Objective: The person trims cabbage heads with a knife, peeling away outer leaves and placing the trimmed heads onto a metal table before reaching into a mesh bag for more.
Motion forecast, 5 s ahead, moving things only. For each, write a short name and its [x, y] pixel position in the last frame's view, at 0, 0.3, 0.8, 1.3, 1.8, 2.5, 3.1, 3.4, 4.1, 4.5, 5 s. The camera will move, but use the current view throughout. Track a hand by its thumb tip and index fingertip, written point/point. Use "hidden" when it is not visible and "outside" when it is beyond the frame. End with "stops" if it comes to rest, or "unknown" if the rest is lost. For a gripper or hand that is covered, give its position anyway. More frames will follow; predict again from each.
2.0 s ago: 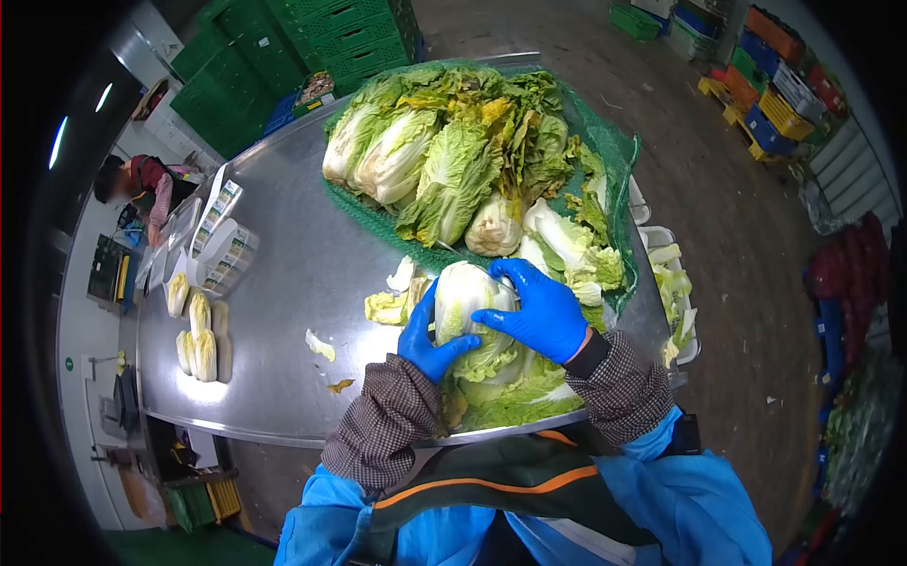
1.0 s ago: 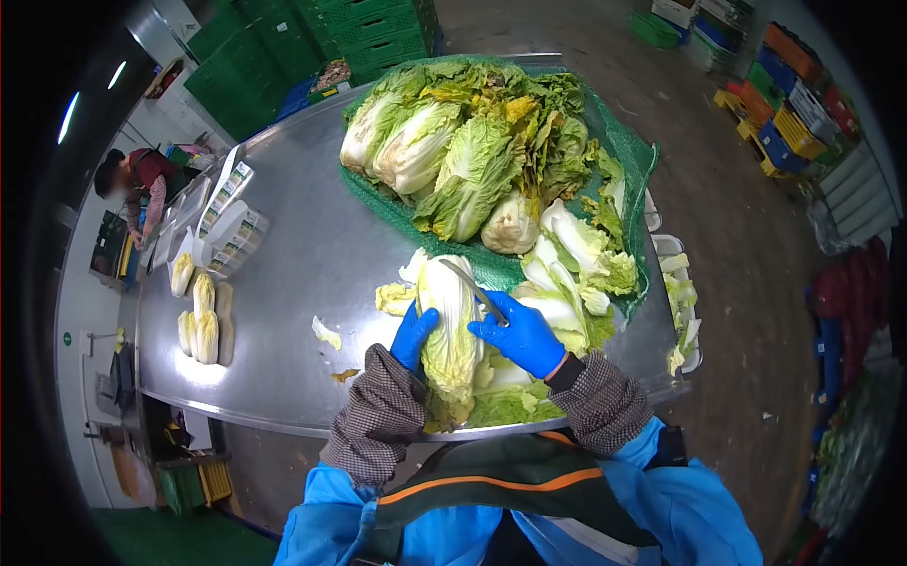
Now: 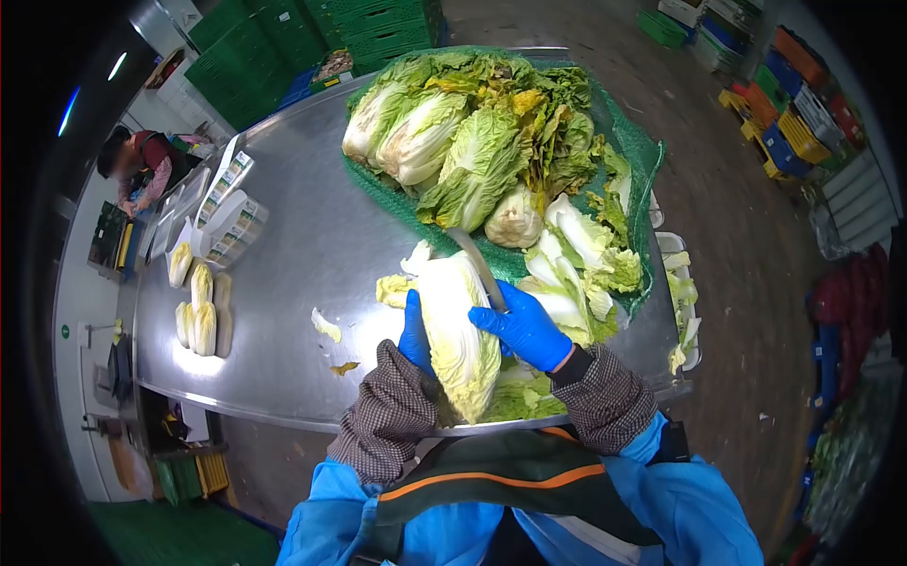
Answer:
curved knife: [478, 265] [460, 277] [452, 276] [451, 280] [427, 279] [399, 277] hidden hidden hidden [592, 260] [521, 274]
small pale napa cabbage: [459, 333] [454, 317] [425, 335] [429, 332] [480, 328] [372, 340] [225, 317] stops
large napa cabbage: [475, 170] [475, 170] [475, 170] [475, 170] [475, 170] [475, 170] [475, 170] [475, 170] [483, 154] [469, 190] [452, 294]
pile of loose cabbage leaves: [522, 379] [522, 379] [522, 379] [522, 379] [522, 379] [522, 379] [521, 338] [633, 301] [686, 296] stops
broad green cabbage leaf: hidden hidden hidden hidden hidden hidden hidden hidden [622, 228] [621, 261] [621, 261]
left hand: [415, 290]/[460, 279] [448, 324]/[435, 286] [383, 293]/[425, 273] [432, 338]/[425, 305] [400, 338]/[399, 315] [370, 327]/[390, 311] [473, 306]/[450, 271] [602, 327]/[578, 286] [529, 123]/[502, 69] [493, 183]/[485, 125] [417, 301]/[384, 274]
right hand: [468, 318]/[470, 278] [468, 336]/[477, 284] [450, 321]/[456, 297] [446, 336]/[448, 285] [520, 293]/[500, 284] [394, 309]/[400, 306] [467, 391]/[454, 365] [586, 368]/[581, 355] [670, 240]/[678, 235] [589, 278]/[601, 267] [527, 306]/[514, 292]

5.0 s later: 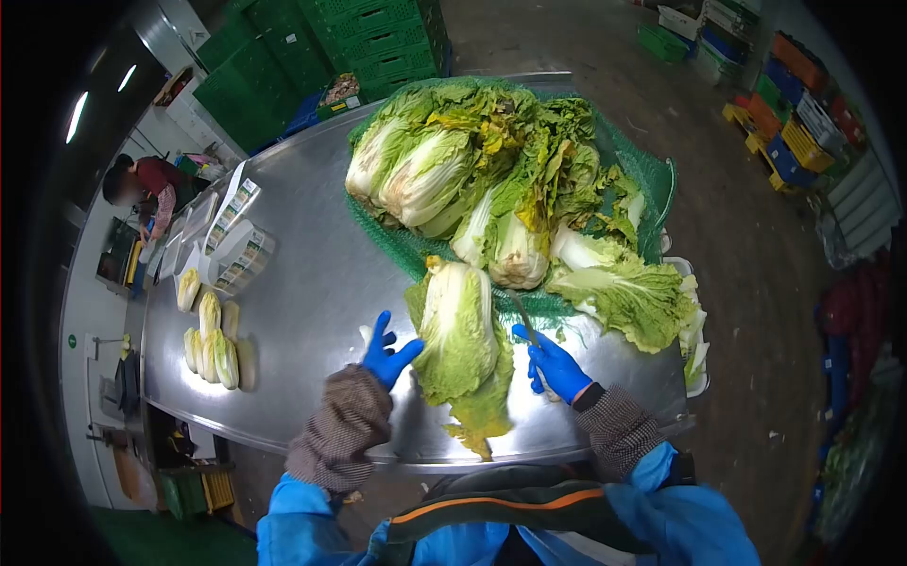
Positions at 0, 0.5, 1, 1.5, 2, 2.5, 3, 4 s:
curved knife: [524, 318] [532, 317] [496, 312] [480, 305] [458, 300] [466, 310] [481, 304] [531, 333]
large napa cabbage: [458, 333] [455, 342] [459, 338] [433, 356] [439, 361] [450, 351] [449, 360] [476, 350]
left hand: [421, 347]/[388, 317] [442, 376]/[414, 310] [467, 349]/[428, 295] [438, 361]/[399, 305] [436, 371]/[412, 308] [440, 388]/[408, 322] [418, 356]/[410, 322] [493, 373]/[446, 314]
right hand: [531, 350]/[518, 336] [539, 359]/[532, 337] [495, 350]/[496, 338] [499, 342]/[495, 318] [477, 327]/[480, 319] [486, 326]/[490, 319] [477, 349]/[495, 337] [527, 386]/[529, 362]

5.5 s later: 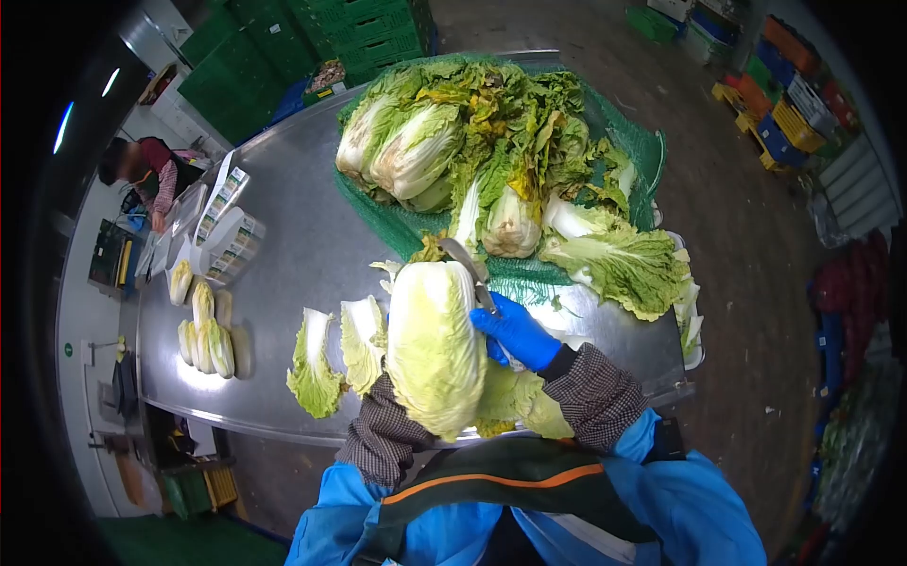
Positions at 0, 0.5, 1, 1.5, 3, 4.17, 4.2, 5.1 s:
large napa cabbage: [435, 344] [439, 346] [440, 352] [429, 357] [470, 361] [453, 351] [453, 351] [258, 344]
left hand: [415, 312]/[441, 287] [419, 343]/[410, 311] [395, 313]/[441, 301] [400, 335]/[420, 313] [407, 305]/[468, 294] [378, 325]/[431, 300] [377, 324]/[427, 300] [253, 359]/[288, 338]
right hand: [472, 317]/[470, 300] [472, 337]/[476, 295] [459, 332]/[463, 287] [459, 357]/[471, 287] [491, 335]/[488, 302] [489, 331]/[489, 284] [478, 335]/[476, 289] [292, 305]/[294, 308]

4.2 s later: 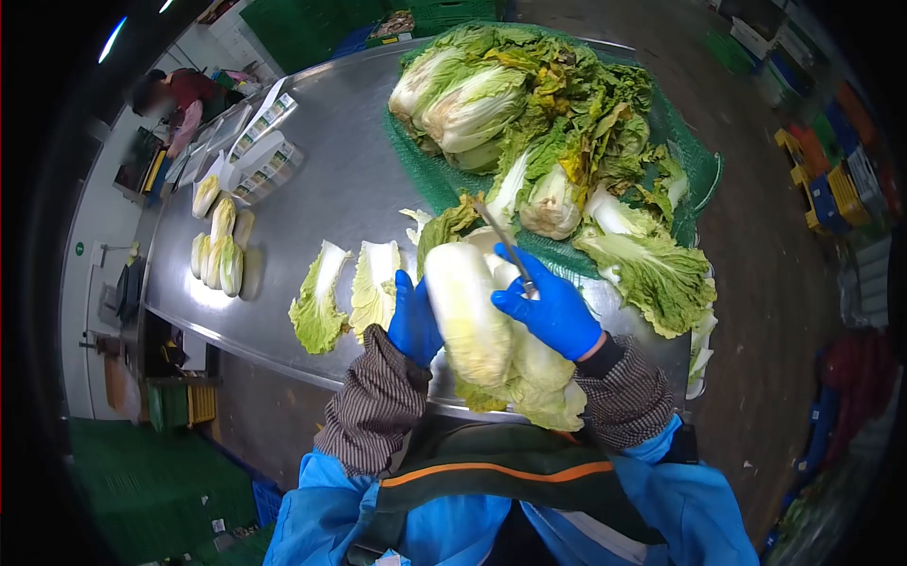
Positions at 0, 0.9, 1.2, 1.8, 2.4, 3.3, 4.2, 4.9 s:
curved knife: [505, 243] hidden hidden [309, 241] hidden hidden [627, 224] [611, 219]
large napa cabbage: [468, 313] [267, 264] [244, 262] [197, 249] [179, 224] hidden hidden hidden
napa cabbage with yellowed leaves: [554, 194] [554, 194] [554, 194] [554, 194] [554, 194] [554, 194] [554, 194] [545, 248]
green cabbage leaf with white rib: [319, 299] [319, 299] [319, 299] [319, 299] [323, 303] [552, 353] hidden hidden
left hand: [394, 269]/[452, 256] [259, 279]/[300, 265] [241, 279]/[280, 266] [192, 252]/[211, 246] [250, 279]/[234, 257] [423, 249]/[428, 216] [504, 191]/[508, 195] [571, 316]/[556, 290]
right hand: [497, 303]/[505, 256] [311, 232]/[313, 236] [281, 232]/[287, 240] [306, 264]/[313, 261] [284, 305]/[289, 270] [584, 335]/[580, 327] [636, 235]/[654, 215] [613, 237]/[614, 239]

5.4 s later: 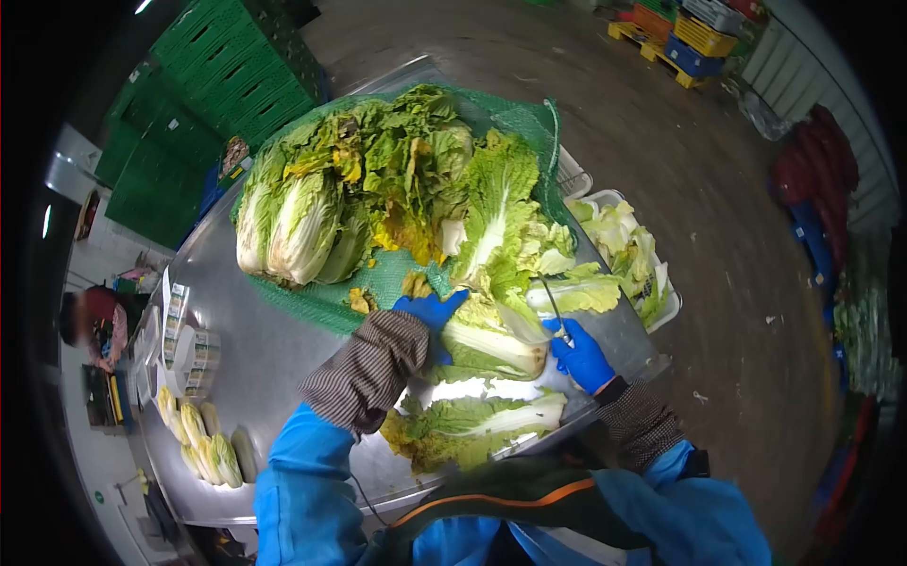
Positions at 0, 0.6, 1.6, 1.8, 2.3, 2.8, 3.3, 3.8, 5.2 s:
curved knife: [554, 308] hidden [506, 317] [501, 319] [501, 354] [640, 277] [556, 321] hidden [436, 367]
napa cabbage with yellowed leaves: [485, 337] [485, 375] [454, 367] [449, 353] [468, 344] [413, 312] [427, 314] [432, 321] [395, 359]
cabbage stem end with leaves: hidden hidden hidden hidden hidden [588, 289] [524, 322] [504, 421] [504, 421]
left hand: [453, 365]/[461, 295] [469, 412]/[425, 366] [387, 379]/[386, 366] [395, 361]/[347, 324] [473, 340]/[438, 282] [392, 333]/[387, 306] [427, 313]/[404, 310] [419, 325]/[418, 321] [366, 365]/[372, 357]
right hand: [554, 342]/[550, 326] [549, 376]/[553, 371] [526, 354]/[527, 320] [514, 351]/[517, 316] [526, 392]/[522, 351] [611, 331]/[613, 319] [534, 379]/[529, 354] [457, 332]/[475, 291] [455, 403]/[456, 376]

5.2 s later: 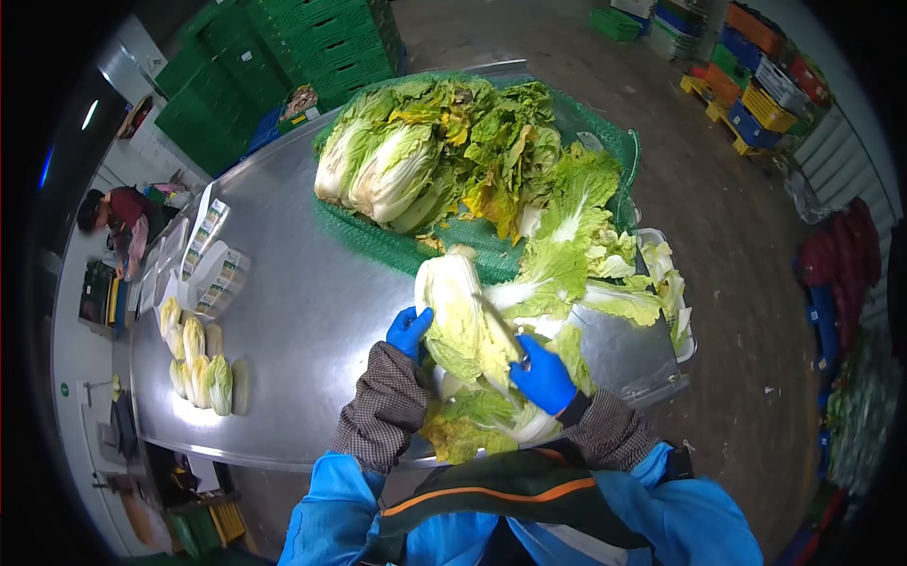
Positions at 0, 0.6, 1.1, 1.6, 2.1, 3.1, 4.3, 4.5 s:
curved knife: [500, 328] [505, 302] [499, 301] [500, 302] [497, 289] [563, 285] [497, 289] [483, 290]
napa cabbage with yellowed leaves: [458, 314] [474, 331] [472, 333] [462, 334] [466, 344] [455, 331] [439, 350] [458, 356]
left hand: [427, 313]/[432, 308] [468, 336]/[443, 304] [476, 364]/[448, 309] [466, 356]/[436, 312] [432, 328]/[427, 323] [442, 313]/[465, 307] [404, 318]/[445, 304] [426, 330]/[460, 318]
right hand: [510, 365]/[515, 341] [514, 329]/[516, 329] [519, 326]/[522, 324] [518, 325]/[520, 322] [492, 331]/[504, 314] [560, 333]/[562, 305] [496, 338]/[516, 289] [476, 346]/[485, 316]

